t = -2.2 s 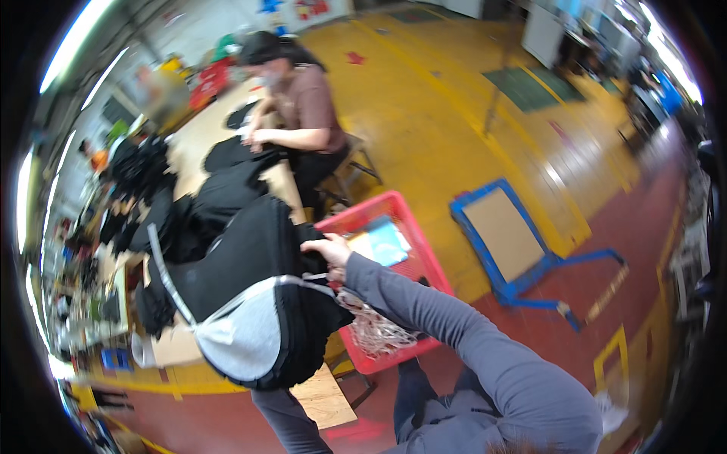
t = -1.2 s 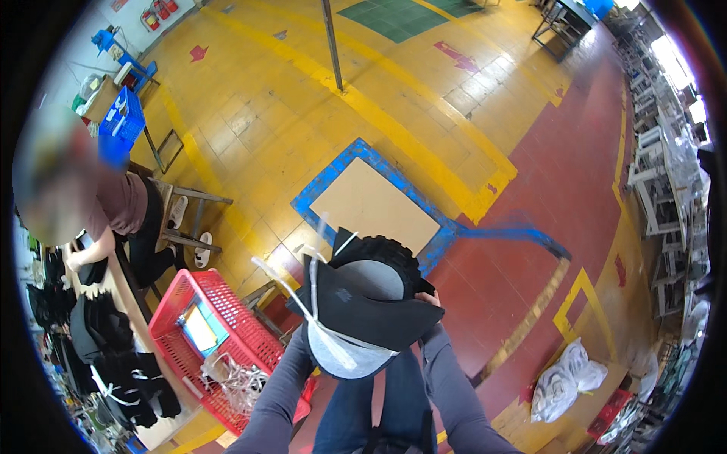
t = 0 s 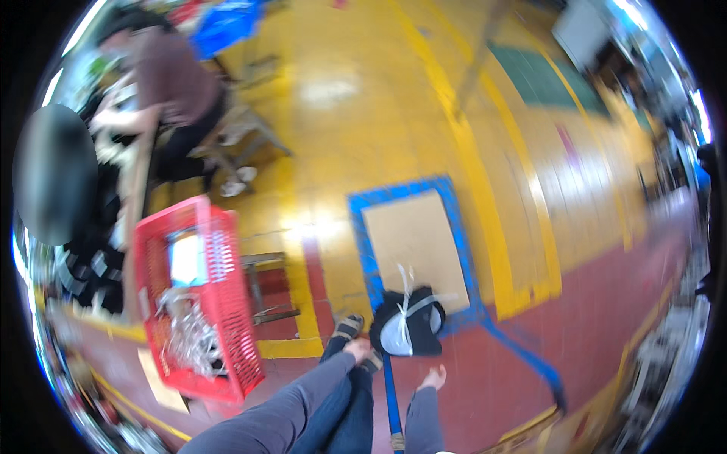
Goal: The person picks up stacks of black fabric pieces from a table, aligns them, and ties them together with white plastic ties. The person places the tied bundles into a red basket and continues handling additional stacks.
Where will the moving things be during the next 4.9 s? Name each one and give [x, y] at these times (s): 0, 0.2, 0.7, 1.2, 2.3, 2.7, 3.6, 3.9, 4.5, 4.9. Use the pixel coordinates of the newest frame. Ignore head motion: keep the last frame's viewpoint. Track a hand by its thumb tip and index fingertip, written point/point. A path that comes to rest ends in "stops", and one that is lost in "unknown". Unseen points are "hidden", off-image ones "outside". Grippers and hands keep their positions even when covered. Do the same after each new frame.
tied bundle of black and grey fabric pieces: [85, 272] [85, 272] [85, 272] [85, 272] [84, 271] [91, 283] [207, 445] [348, 432] [475, 323] [472, 284]
left hand: [370, 353]/[370, 349] [352, 383]/[355, 374] [205, 378]/[209, 371] [156, 379]/[160, 373] unknown
right hand: [431, 370]/[441, 365] [458, 344]/[467, 331] [293, 327]/[301, 301] [77, 363]/[66, 343] [119, 274]/[137, 289] [127, 282]/[133, 262] [280, 444]/[294, 431] [372, 437]/[391, 423] [466, 340]/[465, 335] [482, 289]/[476, 286]

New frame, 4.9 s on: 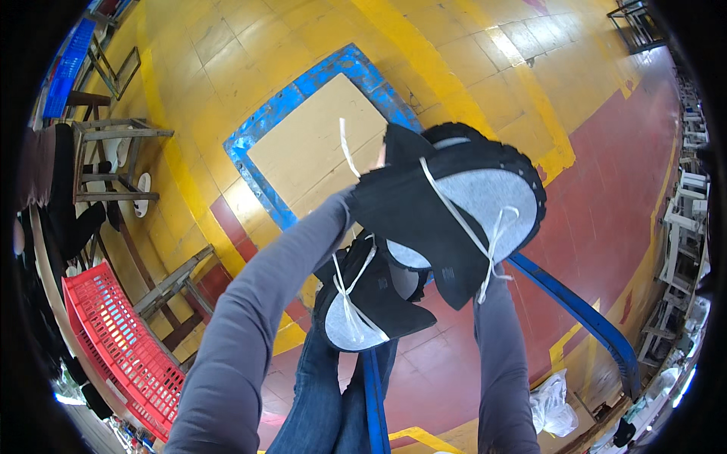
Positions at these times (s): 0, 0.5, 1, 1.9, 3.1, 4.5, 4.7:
tied bundle of black and grey fabric pieces: [449, 210] [342, 164] [310, 192] stops
left hand: [390, 171]/[391, 166] [293, 180]/[300, 178] [311, 253]/[314, 252] [333, 453]/[329, 442] outside [177, 431]/[177, 427] [151, 421]/[152, 417]
right hand: [472, 206]/[462, 200] [421, 151]/[407, 155] [438, 190]/[436, 184] outside/[365, 447] outside unknown

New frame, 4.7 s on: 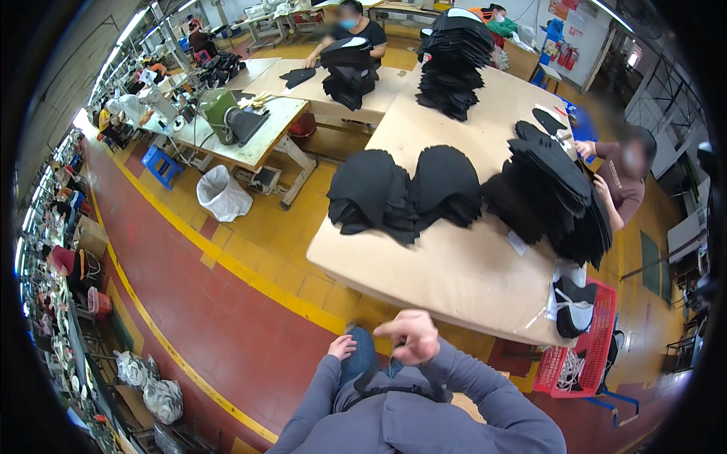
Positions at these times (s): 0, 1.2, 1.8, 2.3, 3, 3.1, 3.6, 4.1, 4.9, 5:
untied stack of black fabric pieces: [363, 185] [359, 191] [347, 193] [379, 226] [438, 232] [438, 234] [420, 250] [406, 250] [417, 257] [420, 256]
left hand: [349, 338]/[352, 336] [342, 200]/[331, 196] [331, 211]/[329, 203] [358, 251]/[358, 233] [408, 213]/[395, 195] [409, 216]/[394, 195] [413, 262]/[406, 249] [397, 270]/[390, 258] [341, 249]/[356, 239] [341, 244]/[352, 238]
right hand: [385, 350]/[378, 335] [370, 209]/[386, 196] [355, 203]/[363, 201] [386, 241]/[401, 229] [526, 239]/[507, 214] [523, 233]/[505, 213] [471, 247]/[455, 244] [420, 263]/[433, 233] [434, 285]/[443, 267] [442, 279]/[449, 263]

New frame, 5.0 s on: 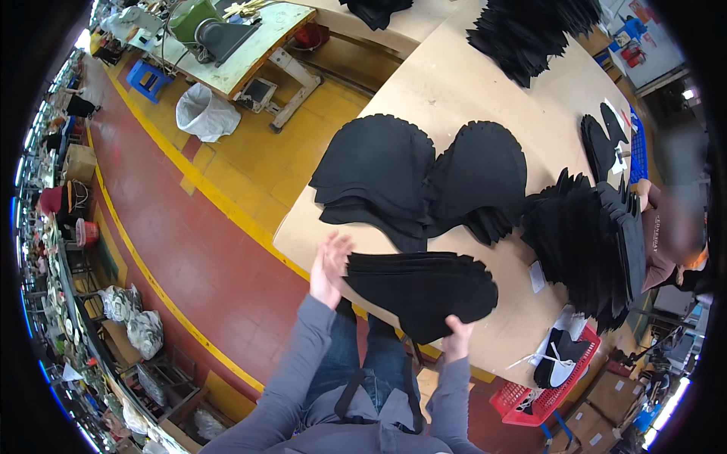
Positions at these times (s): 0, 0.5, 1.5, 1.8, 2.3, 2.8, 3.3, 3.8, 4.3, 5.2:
untied stack of black fabric pieces: [423, 291] [436, 287] [426, 283] [426, 283] [423, 281] [428, 292] [439, 295] [437, 284] [429, 313] [433, 314]
left hand: [323, 241]/[341, 229] [380, 199]/[397, 167] [351, 176]/[374, 152] [350, 177]/[373, 153] [350, 175]/[370, 151] [398, 313]/[410, 314] [422, 284]/[422, 255] [429, 267]/[419, 237] [404, 326]/[396, 290] [410, 335]/[401, 296]
right hand: [440, 316]/[455, 292] [468, 291]/[466, 290] [448, 300]/[446, 305] [445, 302]/[446, 304] [445, 303]/[447, 305] [446, 311]/[449, 309] [459, 323]/[458, 315] [456, 301]/[461, 288] [441, 333]/[467, 298] [460, 333]/[487, 310]

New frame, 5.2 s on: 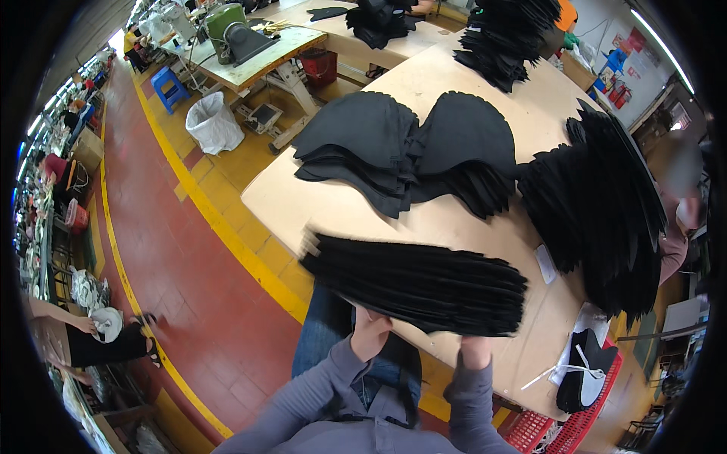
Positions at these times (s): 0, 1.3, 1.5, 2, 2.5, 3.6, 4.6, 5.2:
untied stack of black fabric pieces: [418, 286] [382, 276] [383, 265] [391, 257] [382, 260] [397, 265] [406, 267] [407, 265]
left hand: [386, 316]/[376, 273] [368, 296]/[360, 261] [350, 294]/[348, 273] [392, 292]/[370, 261] [381, 296]/[362, 247] [382, 301]/[368, 253] [385, 309]/[370, 255] [383, 309]/[369, 255]
right hand: [458, 310]/[491, 275] [423, 288]/[442, 249] [415, 274]/[434, 239] [391, 289]/[404, 256] [398, 292]/[403, 259] [408, 296]/[410, 291] [395, 301]/[405, 293] [405, 297]/[409, 289]

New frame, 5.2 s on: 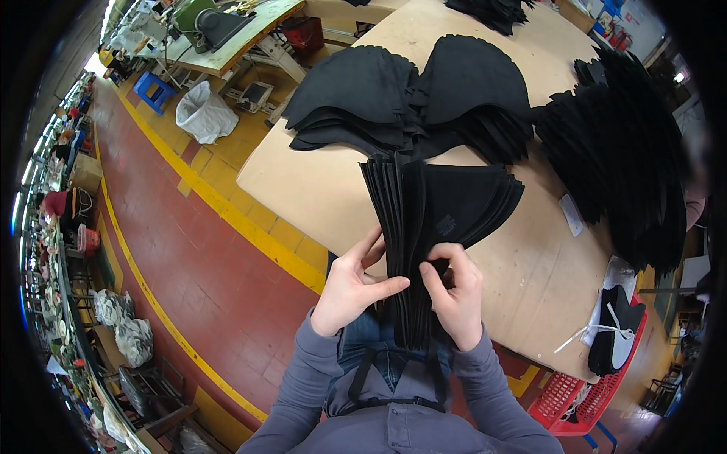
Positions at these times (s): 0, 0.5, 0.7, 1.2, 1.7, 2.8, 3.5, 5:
untied stack of black fabric pieces: [426, 230] [427, 231] [425, 231] [428, 231] [431, 232] [434, 230] [457, 239] [408, 272]
left hand: [404, 284]/[381, 223] [402, 287]/[381, 226] [401, 287]/[380, 224] [402, 289]/[382, 227] [403, 290]/[384, 228] [397, 279]/[388, 236] [366, 152]/[355, 140] [369, 251]/[366, 235]
right hand: [427, 267]/[430, 258] [423, 268]/[424, 248] [421, 267]/[426, 257] [419, 269]/[425, 260] [413, 271]/[417, 261] [413, 273]/[422, 257] [451, 284]/[474, 271] [451, 257]/[458, 244]

